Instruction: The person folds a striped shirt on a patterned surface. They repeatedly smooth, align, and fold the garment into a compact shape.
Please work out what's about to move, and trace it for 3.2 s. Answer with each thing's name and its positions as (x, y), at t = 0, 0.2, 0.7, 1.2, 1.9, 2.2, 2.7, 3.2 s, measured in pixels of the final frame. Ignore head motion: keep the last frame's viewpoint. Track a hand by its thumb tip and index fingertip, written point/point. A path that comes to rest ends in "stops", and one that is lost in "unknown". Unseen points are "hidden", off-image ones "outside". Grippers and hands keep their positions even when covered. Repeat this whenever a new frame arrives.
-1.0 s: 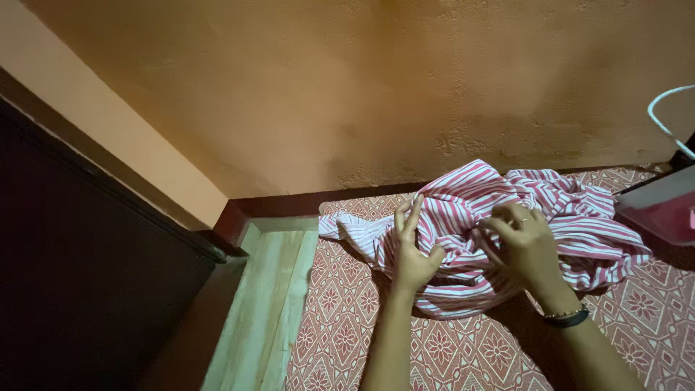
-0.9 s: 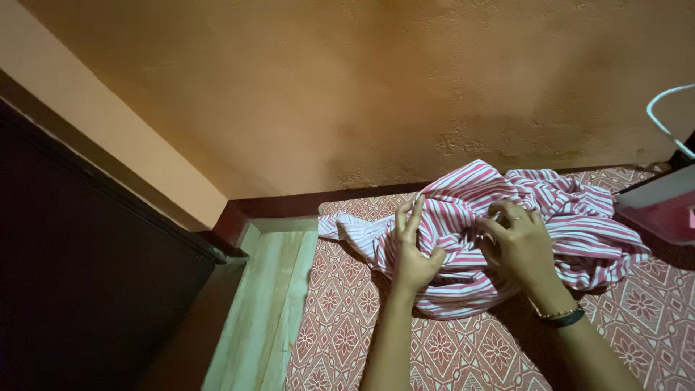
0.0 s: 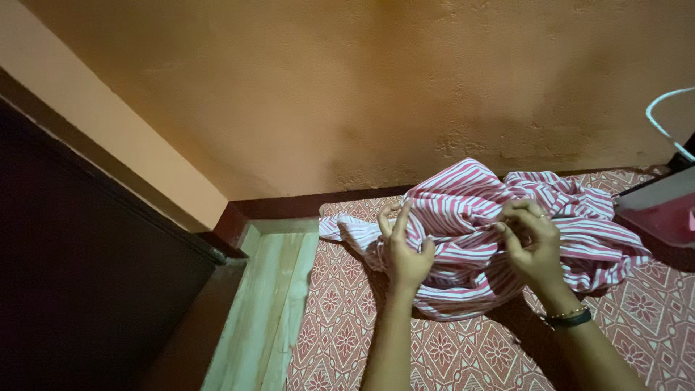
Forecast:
left hand: (426, 242)/(407, 202) (441, 232)/(434, 229) (436, 227)/(441, 236) (362, 221)/(368, 224) (401, 233)/(399, 228) (409, 246)/(423, 250) (424, 250)/(425, 209) (419, 249)/(412, 207)
right hand: (505, 225)/(497, 220) (499, 235)/(489, 225) (501, 236)/(491, 221) (510, 233)/(505, 218) (453, 273)/(440, 258) (456, 290)/(441, 273) (461, 264)/(452, 238) (489, 225)/(491, 222)

